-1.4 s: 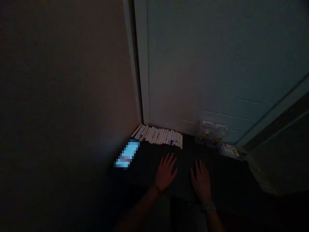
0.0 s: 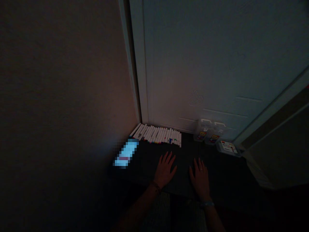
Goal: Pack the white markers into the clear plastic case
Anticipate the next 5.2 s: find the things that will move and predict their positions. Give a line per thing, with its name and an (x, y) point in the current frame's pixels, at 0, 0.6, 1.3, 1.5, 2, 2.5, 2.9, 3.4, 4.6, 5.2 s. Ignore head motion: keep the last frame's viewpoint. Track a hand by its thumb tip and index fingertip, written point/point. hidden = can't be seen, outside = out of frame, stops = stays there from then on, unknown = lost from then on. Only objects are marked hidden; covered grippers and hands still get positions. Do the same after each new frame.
clear plastic case with label: (228, 148) (228, 148) (228, 148) (228, 148) (228, 148) (228, 148) (228, 148) (228, 146) (225, 162) (215, 164)
right hand: (191, 168)/(195, 160) (191, 167)/(194, 159) (192, 167)/(195, 158) (192, 167)/(195, 158) (192, 167)/(195, 158) (192, 168)/(194, 159) (221, 156)/(228, 149) (224, 154)/(228, 146) (225, 169)/(224, 159) (223, 164)/(229, 160)

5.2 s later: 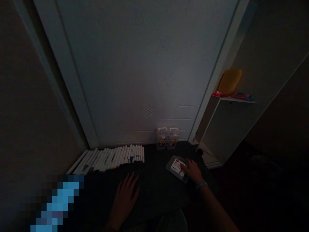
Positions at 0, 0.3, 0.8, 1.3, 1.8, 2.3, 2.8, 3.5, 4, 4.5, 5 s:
clear plastic case with label: (178, 168) (163, 174) (145, 180) (145, 180) (140, 180) (138, 182) (139, 180) (141, 180) (145, 180) (146, 181) (148, 183)
left hand: (138, 189)/(139, 177) (138, 189)/(138, 177) (140, 190)/(138, 174) (146, 198)/(145, 178) (143, 198)/(138, 177) (141, 198)/(138, 178) (140, 198)/(138, 179) (143, 200)/(142, 182) (141, 197)/(147, 183) (142, 196)/(148, 184) (141, 199)/(150, 189)
right hand: (182, 165)/(186, 159) (172, 172)/(174, 168) (160, 180)/(159, 176) (159, 182)/(157, 174) (150, 179)/(146, 171) (146, 186)/(145, 175) (138, 188)/(143, 194) (139, 190)/(145, 200) (144, 195)/(144, 206) (145, 196)/(146, 208) (169, 182)/(165, 195)

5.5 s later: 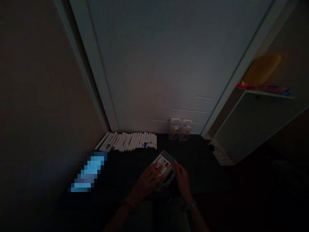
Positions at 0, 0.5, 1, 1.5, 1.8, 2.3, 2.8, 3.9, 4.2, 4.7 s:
clear plastic case with label: (164, 169) (163, 171) (164, 170) (161, 170) (162, 171) (162, 174) (156, 165) (159, 168) stops
left hand: (155, 181)/(165, 176) (154, 181)/(165, 176) (155, 181)/(164, 174) (155, 184)/(159, 173) (159, 194)/(161, 174) (154, 189)/(154, 171) (137, 174)/(127, 165) (138, 168)/(138, 162) stops
right hand: (176, 164)/(170, 167) (176, 163)/(170, 165) (180, 164)/(174, 166) (166, 172)/(163, 169) (165, 171)/(161, 169) (171, 168)/(167, 170) (181, 163)/(176, 162) unknown

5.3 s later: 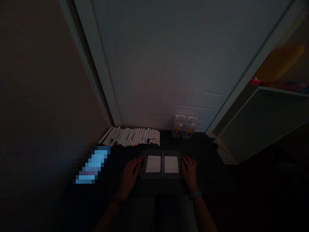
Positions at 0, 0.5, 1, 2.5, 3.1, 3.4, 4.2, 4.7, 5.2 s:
left hand: (140, 165)/(143, 160) (139, 165)/(142, 158) (154, 173)/(154, 159) (155, 171)/(155, 160) (154, 171)/(155, 160) (154, 171)/(155, 160) (154, 171)/(155, 160) (158, 171)/(158, 160) (158, 172)/(159, 161)
right hand: (183, 162)/(182, 156) (185, 161)/(183, 155) (176, 168)/(174, 157) (177, 166)/(175, 157) (177, 166)/(175, 157) (177, 166)/(175, 157) (177, 166)/(175, 157) (180, 166)/(177, 157) (182, 167)/(180, 158)

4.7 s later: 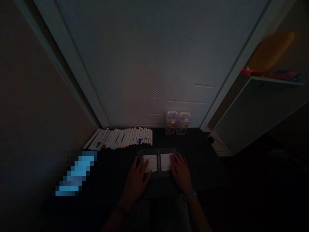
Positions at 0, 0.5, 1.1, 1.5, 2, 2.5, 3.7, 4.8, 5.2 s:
left hand: (150, 173)/(150, 162) (150, 175)/(151, 163) (159, 169)/(158, 156) (158, 170)/(157, 156) (150, 170)/(150, 157) (142, 170)/(141, 157) (143, 169)/(144, 157) stops
right hand: (174, 165)/(170, 156) (175, 167)/(173, 157) (166, 166)/(165, 156) (166, 167)/(165, 156) (165, 167)/(165, 156) (166, 167)/(165, 156) (168, 167)/(167, 157) (169, 167)/(168, 156) (164, 154)/(163, 146)

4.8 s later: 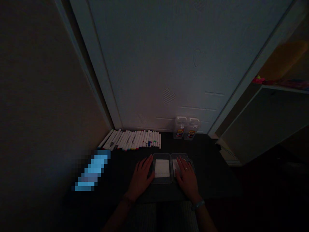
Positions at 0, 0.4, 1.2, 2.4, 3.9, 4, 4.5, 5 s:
white marker: (160, 140) (160, 140) (160, 141) (161, 155) (162, 144) (154, 156) (159, 160) (163, 159)
left hand: (153, 171)/(154, 158) (153, 171)/(155, 158) (152, 171)/(154, 158) (155, 158)/(153, 150) (155, 166)/(154, 165) (152, 164)/(151, 158) (151, 159)/(152, 160) (153, 158)/(155, 159)
right hand: (178, 171)/(177, 160) (175, 158)/(174, 149) (160, 148)/(164, 144) (173, 156)/(170, 158) (159, 151)/(155, 151) (155, 160)/(154, 162) (168, 157)/(167, 160) (174, 159)/(170, 159)

